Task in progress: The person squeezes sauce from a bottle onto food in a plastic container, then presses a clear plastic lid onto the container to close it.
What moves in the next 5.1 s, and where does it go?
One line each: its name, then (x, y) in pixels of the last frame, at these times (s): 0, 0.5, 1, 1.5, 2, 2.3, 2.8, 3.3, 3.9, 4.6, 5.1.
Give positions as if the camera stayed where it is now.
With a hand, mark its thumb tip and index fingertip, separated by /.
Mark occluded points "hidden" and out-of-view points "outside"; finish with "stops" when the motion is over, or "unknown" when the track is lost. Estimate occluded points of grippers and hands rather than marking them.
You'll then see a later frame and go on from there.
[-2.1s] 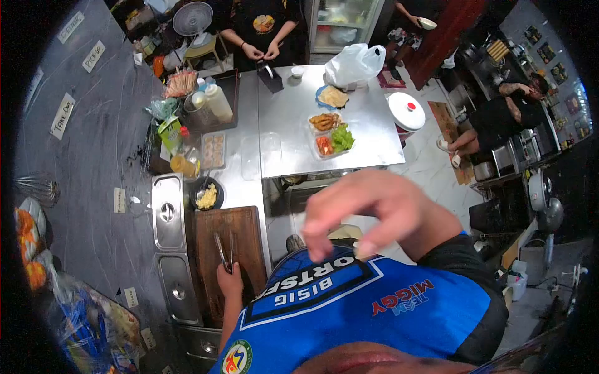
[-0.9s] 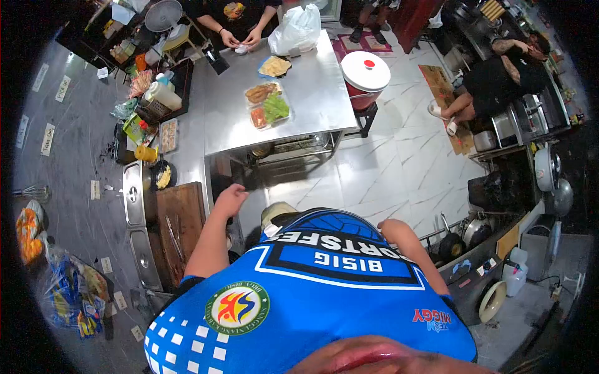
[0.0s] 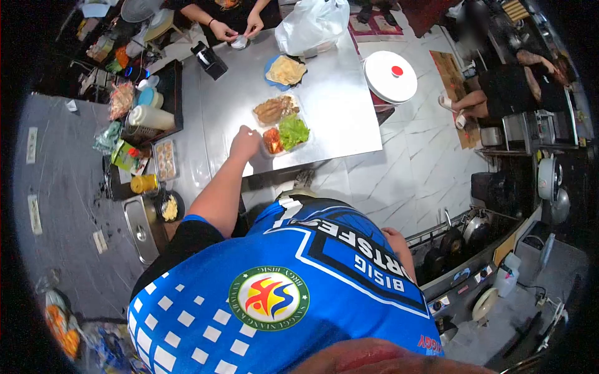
clear plastic food container: (281, 123) (287, 121) (300, 117) stops
left hand: (256, 130)/(250, 129) (266, 130)/(261, 120) (278, 125)/(274, 110) (263, 160)/(258, 167) (316, 243)/(314, 245) (319, 225)/(315, 225) (450, 210)/(446, 199) (414, 203)/(403, 203) (395, 286)/(409, 269) (369, 274)/(389, 271) (377, 231)/(383, 227)
right hand: (381, 230)/(380, 229) (386, 226)/(385, 227) (383, 218)/(382, 219) (413, 196)/(411, 196) (422, 184)/(419, 180) (425, 195)/(421, 190) (426, 208)/(425, 207) (430, 208)/(429, 207) (397, 206)/(396, 211) (393, 244)/(391, 248) (385, 226)/(384, 227)

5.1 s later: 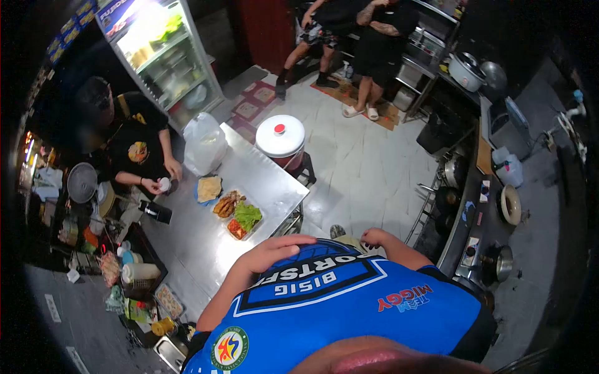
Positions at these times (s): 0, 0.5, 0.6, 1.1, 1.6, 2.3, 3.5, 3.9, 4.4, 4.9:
left hand: (297, 242)/(312, 238) (269, 245)/(282, 248) (270, 246)/(280, 248) (244, 291)/(275, 285) (251, 277)/(259, 266) (235, 297)/(259, 281) (249, 297)/(250, 287) (215, 286)/(228, 291) (291, 259)/(293, 265) (153, 276)/(148, 286)
right hand: (360, 240)/(362, 241) (355, 237)/(358, 240) (355, 240)/(358, 242) (332, 268)/(304, 267) (333, 256)/(325, 250) (335, 267)/(304, 267) (379, 238)/(382, 229) (397, 228)/(395, 225) (395, 178)/(395, 181) (358, 193)/(359, 193)

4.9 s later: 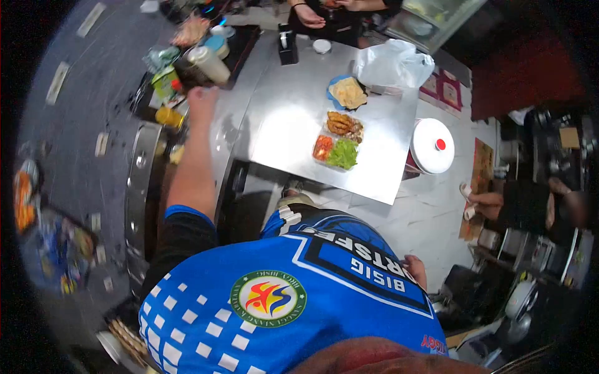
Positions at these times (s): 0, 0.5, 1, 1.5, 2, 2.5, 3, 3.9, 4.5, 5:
white sauce squeeze bottle: (211, 65) (216, 62) (228, 48) (328, 130) (372, 157) (381, 167) (300, 134) (266, 105) stops
left hand: (216, 86)/(201, 86) (225, 52)/(205, 47) (231, 51)/(221, 30) (309, 137)/(320, 97) (274, 170)/(278, 170) (254, 177)/(259, 180) (247, 196)/(249, 194) (281, 244)/(285, 239) (344, 223)/(332, 219) (305, 140)/(310, 130)
right hand: (404, 254)/(403, 252) (356, 249)/(358, 250) (361, 195)/(370, 192) (306, 153)/(333, 115) (358, 173)/(388, 149) (362, 173)/(383, 154) (286, 143)/(303, 117) (349, 240)/(351, 229) (398, 284)/(393, 286) (365, 282)/(361, 284)

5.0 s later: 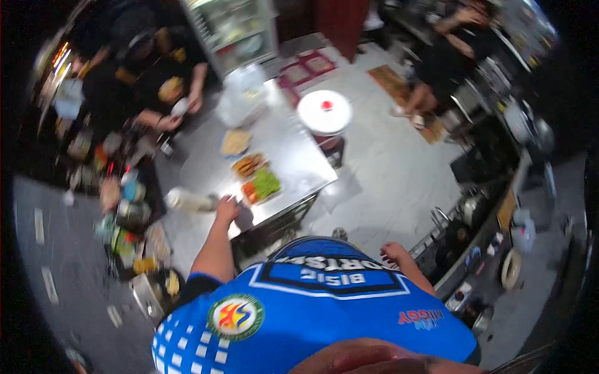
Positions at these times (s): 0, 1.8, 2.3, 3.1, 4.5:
left hand: (236, 199)/(233, 190) (294, 305)/(291, 305) (288, 277)/(292, 278) (205, 248)/(197, 245) (186, 197)/(175, 185)
right hand: (379, 248)/(378, 251) (406, 249)/(406, 249) (397, 233)/(397, 234) (349, 253)/(351, 252) (332, 266)/(335, 268)

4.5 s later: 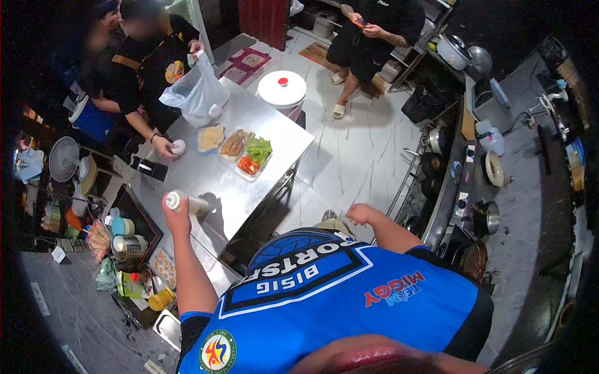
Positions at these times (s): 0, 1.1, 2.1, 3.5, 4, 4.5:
left hand: (186, 196)/(170, 190) (308, 278)/(305, 278) (316, 278)/(311, 277) (312, 275)/(313, 276) (308, 271)/(309, 272) (312, 275)/(312, 275)
right hand: (345, 214)/(349, 216) (376, 170)/(378, 172) (380, 171)/(381, 174) (373, 168)/(373, 169) stops

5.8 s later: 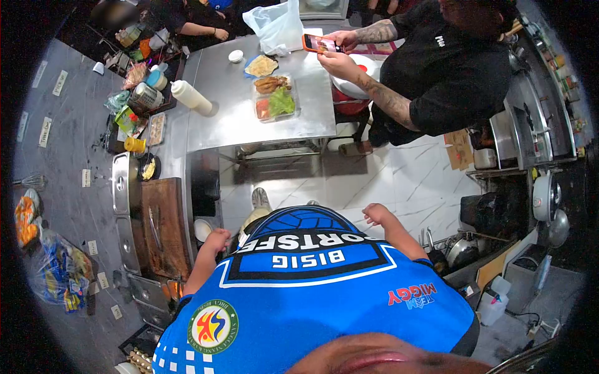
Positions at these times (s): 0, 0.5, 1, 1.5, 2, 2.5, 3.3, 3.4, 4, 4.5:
white sauce squeeze bottle: (193, 98) (193, 98) (193, 98) (193, 98) (192, 97) (209, 89) (294, 81) (295, 82) (288, 83) (281, 81)
left hand: (230, 231)/(230, 231) (227, 230)/(228, 229) (227, 230)/(226, 228) (217, 201)/(218, 201) (193, 95)/(178, 88) (204, 84)/(196, 72) (221, 166)/(218, 167) (223, 189)/(222, 187) (238, 194)/(236, 193) (220, 187)/(221, 188)
right hand: (362, 209)/(364, 211) (360, 205)/(362, 206) (360, 203)/(362, 205) (358, 208)/(359, 209) (335, 190)/(336, 194) (242, 111)/(253, 106) (293, 82)/(293, 65) (297, 81)/(294, 65) (294, 80)/(288, 68) (286, 75)/(281, 64)

